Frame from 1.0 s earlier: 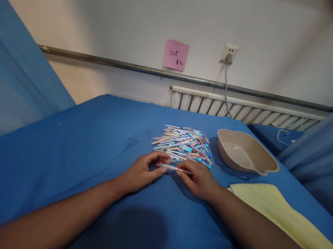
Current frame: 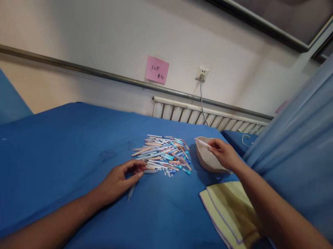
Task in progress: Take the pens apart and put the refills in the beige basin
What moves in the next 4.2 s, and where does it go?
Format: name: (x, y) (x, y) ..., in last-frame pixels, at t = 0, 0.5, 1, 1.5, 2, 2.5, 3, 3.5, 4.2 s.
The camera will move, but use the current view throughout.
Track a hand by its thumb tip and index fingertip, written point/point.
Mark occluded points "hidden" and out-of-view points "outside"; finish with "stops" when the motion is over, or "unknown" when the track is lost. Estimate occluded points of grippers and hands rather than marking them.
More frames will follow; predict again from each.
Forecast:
translucent pen with pink end: (204, 144) (216, 156) (210, 160) stops
frosted translucent pen barrel: (131, 192) (131, 192) (130, 195) (139, 187) (145, 182) (144, 187) (147, 182) stops
left hand: (143, 174)/(146, 166) (137, 165)/(137, 166) (138, 188)/(131, 188) (141, 189)/(141, 184) (148, 186)/(150, 179) (148, 185)/(151, 177) (147, 184)/(147, 176) (147, 186)/(147, 180) (147, 187)/(147, 181)
right hand: (208, 149)/(208, 148) (215, 158)/(213, 157) (175, 165)/(174, 167) (169, 170)/(168, 173) (170, 170)/(169, 172) (169, 170)/(169, 173) (159, 183)/(158, 176) (156, 189)/(153, 185) (158, 186)/(156, 185)

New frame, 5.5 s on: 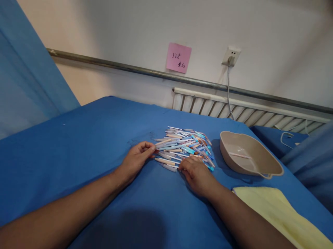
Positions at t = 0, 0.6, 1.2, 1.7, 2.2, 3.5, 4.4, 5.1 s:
frosted translucent pen barrel: (170, 167) (167, 175) stops
pale lavender pen barrel: (163, 148) (163, 151) (153, 145) (150, 155) (152, 153) (155, 156) (159, 161) (161, 165)
thin white pen refill: hidden (181, 169) (175, 165) (175, 159) (176, 160) (174, 162) (174, 167) (172, 166)
left hand: (158, 147)/(156, 149) (161, 151)/(157, 156) (154, 146)/(150, 145) (147, 156)/(153, 155) (154, 154)/(159, 152) (163, 159)/(164, 160) (168, 167)/(167, 167) (166, 168)/(171, 167)
right hand: (184, 170)/(179, 172) (190, 171)/(184, 170) (184, 169)/(181, 168) (185, 165)/(182, 165) (185, 165)/(182, 165) (187, 163)/(183, 162) (178, 178)/(169, 165) (182, 174)/(173, 164)

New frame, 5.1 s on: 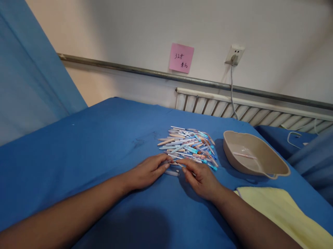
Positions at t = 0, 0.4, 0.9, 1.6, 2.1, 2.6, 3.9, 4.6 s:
pale lavender pen barrel: (164, 163) hidden hidden hidden hidden (171, 169) (157, 156) (158, 156)
thin white pen refill: (175, 164) (177, 167) (177, 167) (177, 171) (180, 168) (184, 164) (165, 143) (166, 143)
left hand: (170, 166)/(174, 165) (170, 169)/(176, 166) (169, 168)/(173, 164) (174, 175)/(179, 173) (183, 187)/(182, 192) (179, 170)/(181, 171) (164, 148)/(167, 149) (164, 148)/(166, 150)
right hand: (185, 172)/(176, 163) (184, 174)/(175, 165) (184, 175)/(174, 165) (183, 171)/(179, 172) (184, 178)/(173, 166) (208, 147)/(205, 149) (177, 183)/(171, 178) (198, 158)/(196, 158)

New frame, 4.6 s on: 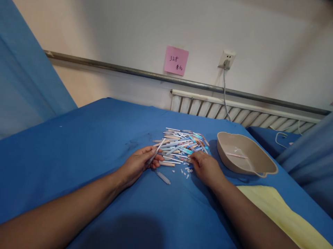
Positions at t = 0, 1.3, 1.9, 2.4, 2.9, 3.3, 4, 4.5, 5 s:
pale lavender pen barrel: (152, 158) (155, 159) (158, 159) (158, 160) (158, 161) (158, 163) (160, 168) (162, 171) (162, 169)
thin white pen refill: (160, 145) (165, 149) (168, 151) (169, 152) (170, 153) (170, 158) (170, 169) (171, 171) hidden
left hand: (158, 151)/(161, 153) (162, 155)/(162, 158) (164, 157)/(163, 157) (164, 158)/(164, 158) (164, 159)/(164, 159) (165, 163)/(165, 162) (168, 172)/(172, 169) (169, 173)/(172, 174) (168, 173)/(170, 162)
right hand: (193, 159)/(190, 159) (189, 164)/(187, 160) (188, 162)/(188, 161) (188, 160)/(188, 159) (189, 157)/(187, 154) (187, 159)/(183, 156) (178, 172)/(173, 170) stops

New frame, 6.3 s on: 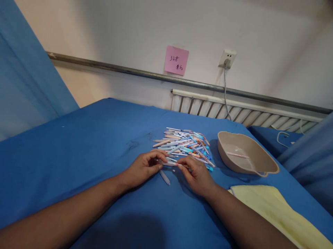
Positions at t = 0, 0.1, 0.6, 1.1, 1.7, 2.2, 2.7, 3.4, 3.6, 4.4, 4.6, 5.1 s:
pale lavender pen barrel: (168, 163) (167, 163) (170, 164) (216, 132) (234, 153) (237, 158) (242, 164) stops
thin white pen refill: hidden hidden hidden (174, 157) (174, 157) (174, 157) (174, 157) (172, 161) (172, 161) (177, 157) (179, 157) (182, 154)
left hand: (166, 166)/(166, 162) (165, 164)/(167, 156) (166, 163)/(167, 163) (165, 163)/(167, 160) (166, 161)/(168, 161) (167, 162)/(168, 162) (158, 156)/(160, 156) (159, 157)/(162, 156) (157, 153)/(159, 152) (163, 177)/(169, 175) (165, 179)/(171, 178) (166, 172)/(167, 171)
right hand: (180, 168)/(176, 166) (180, 168)/(176, 166) (180, 168)/(176, 166) (225, 143)/(221, 139) (242, 155)/(240, 154) (231, 137)/(228, 137) (186, 162)/(184, 164) (182, 166)/(179, 165) (181, 166)/(179, 165) (186, 156)/(184, 158) (187, 152)/(187, 156) (191, 149)/(192, 153)

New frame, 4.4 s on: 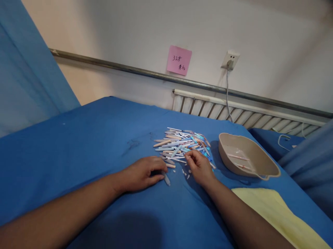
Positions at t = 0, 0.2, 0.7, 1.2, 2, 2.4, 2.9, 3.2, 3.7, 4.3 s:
frosted translucent pen barrel: (166, 178) (168, 177) (168, 171) (161, 159) (158, 155) (162, 156) (167, 158) (167, 158) (167, 158) (163, 157)
thin white pen refill: (178, 157) (180, 157) (184, 155) (185, 154) (187, 154) (191, 161) (190, 160) (190, 159) (180, 162) (176, 164)
left hand: (164, 177)/(170, 175) (166, 180)/(172, 179) (167, 173)/(168, 172) (162, 161)/(163, 158) (162, 157)/(161, 156) (163, 158)/(162, 159) (164, 157)/(164, 161) (165, 158)/(164, 162) (164, 159)/(164, 163) (162, 157)/(161, 161)
right hand: (187, 157)/(185, 159) (188, 153)/(188, 157) (193, 150)/(193, 154) (195, 149)/(195, 155) (196, 149)/(197, 154) (199, 155)/(200, 160) (196, 154)/(198, 159) (195, 155)/(197, 159) (187, 161)/(189, 163) (185, 166)/(183, 167)

